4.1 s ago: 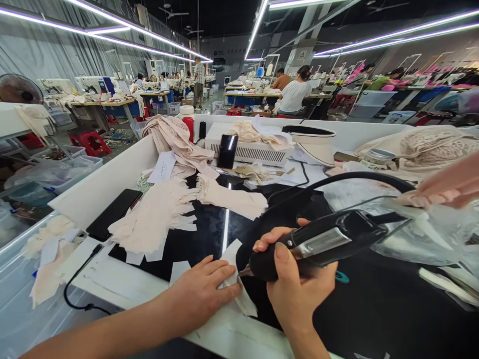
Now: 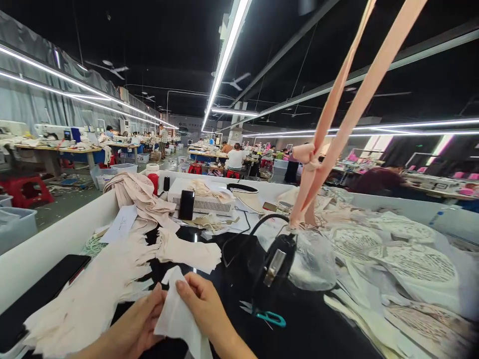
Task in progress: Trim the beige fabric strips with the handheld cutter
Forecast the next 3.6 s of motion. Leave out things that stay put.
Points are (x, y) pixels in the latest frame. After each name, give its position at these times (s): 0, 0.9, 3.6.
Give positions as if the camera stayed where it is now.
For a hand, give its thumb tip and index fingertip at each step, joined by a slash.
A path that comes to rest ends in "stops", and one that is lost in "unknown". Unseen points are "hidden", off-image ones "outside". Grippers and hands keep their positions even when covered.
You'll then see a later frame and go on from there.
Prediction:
beige fabric piece: (178, 314) (192, 251) (193, 253)
left hand: (164, 280)/(176, 299) (179, 231)/(175, 233) (156, 282)/(150, 306)

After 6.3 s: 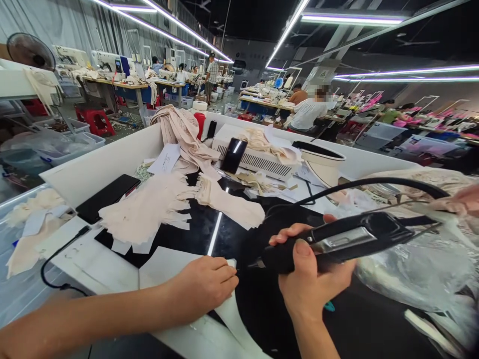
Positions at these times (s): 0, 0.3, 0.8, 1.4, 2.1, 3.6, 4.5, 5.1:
black handheld electric cutter: (337, 242) (328, 236) (324, 235) (318, 235) (327, 237) (306, 233) (365, 284) (346, 282)
beige fabric piece: (206, 279) (203, 281) (203, 280) (199, 280) (199, 279) (197, 280) (184, 260) (184, 258)
left hand: (228, 283)/(231, 285) (233, 286)/(233, 284) (234, 286)/(234, 283) (229, 287)/(235, 281) (232, 289)/(234, 278) (230, 285)/(232, 278) (234, 314)/(234, 301) (231, 311)/(232, 298)
right hand: (293, 231)/(326, 217) (286, 228)/(314, 215) (288, 228)/(307, 212) (280, 230)/(301, 215) (285, 229)/(307, 214) (268, 226)/(293, 213) (309, 274)/(325, 247) (298, 271)/(313, 247)

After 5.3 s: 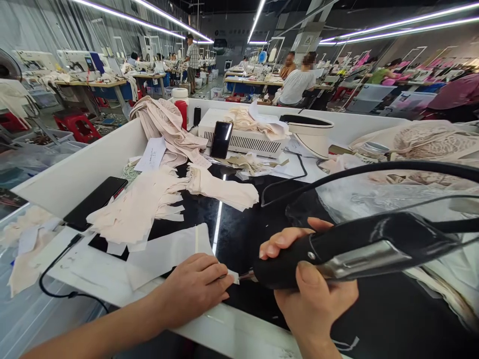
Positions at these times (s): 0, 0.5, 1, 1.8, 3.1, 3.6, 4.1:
black handheld electric cutter: (352, 254) (351, 262) (345, 264) (318, 240) (335, 262) (351, 249) (341, 252)
beige fabric piece: (183, 249) (182, 250) (188, 249) (187, 249) (187, 248) (203, 252) (203, 251)
left hand: (232, 289)/(234, 278) (228, 288)/(230, 276) (217, 286)/(221, 276) (219, 284)/(224, 276) (217, 282)/(223, 277) (192, 260)/(201, 255) (188, 259)/(198, 253)
right hand: (294, 249)/(306, 221) (293, 262)/(307, 232) (293, 258)/(309, 230) (271, 235)/(290, 214) (277, 253)/(296, 228) (298, 240)/(315, 221) (292, 245)/(308, 225)

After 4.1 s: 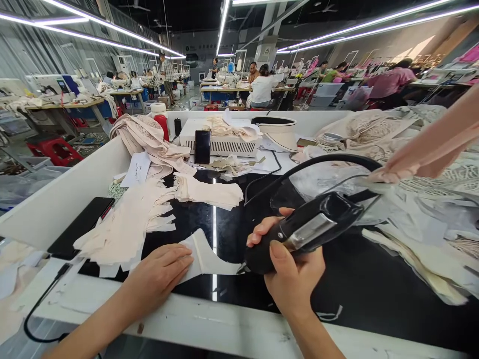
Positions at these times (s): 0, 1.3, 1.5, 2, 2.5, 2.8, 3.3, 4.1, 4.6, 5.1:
black handheld electric cutter: (305, 231) (281, 209) (274, 207) (266, 210) (266, 217) (264, 227) (280, 222) (278, 228) (274, 212) (241, 196)
beige fabric piece: (198, 256) (196, 283) (194, 281) (193, 281) (189, 284) (190, 286) (194, 286) (196, 280) stops
left hand: (184, 267)/(194, 259) (214, 271)/(228, 250) (211, 274)/(224, 253) (208, 275)/(219, 257) (210, 278)/(223, 255) (211, 278)/(225, 250) (203, 269)/(204, 266) (193, 251)/(204, 251) (192, 256)/(203, 252) (196, 257)/(207, 254)
right hand: (269, 233)/(280, 213) (251, 211)/(260, 206) (246, 213)/(255, 209) (241, 213)/(248, 211) (237, 221)/(243, 215) (235, 232)/(245, 216) (247, 226)/(260, 208) (246, 231)/(255, 211) (240, 216)/(254, 199) (217, 200)/(231, 186)

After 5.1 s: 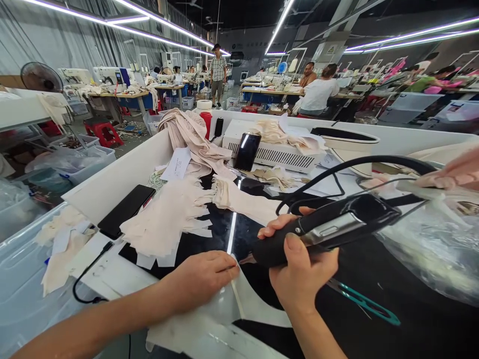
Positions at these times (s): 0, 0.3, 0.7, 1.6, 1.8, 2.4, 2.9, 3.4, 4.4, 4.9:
black handheld electric cutter: (322, 229) (319, 230) (329, 241) (330, 254) (324, 252) (336, 263) (409, 307) (394, 300) (368, 277) (434, 271)
beige fabric piece: (226, 302) (226, 302) (226, 303) (227, 298) (226, 298) (227, 296) (225, 281) (225, 280) (224, 277) (240, 248)
left hand: (228, 274)/(239, 274) (228, 274)/(239, 273) (226, 275)/(238, 276) (225, 283)/(239, 288) (228, 286)/(241, 289) (228, 288)/(242, 290) (238, 300)/(258, 305) (246, 313)/(259, 316) (243, 307)/(258, 310) (252, 272)/(246, 273)
right hand: (283, 225)/(301, 211) (279, 226)/(299, 214) (286, 236)/(306, 224) (296, 250)/(318, 237) (292, 253)/(315, 242) (299, 260)/(326, 250) (368, 303)/(385, 276) (360, 299)/(374, 273) (330, 277)/(346, 255) unknown

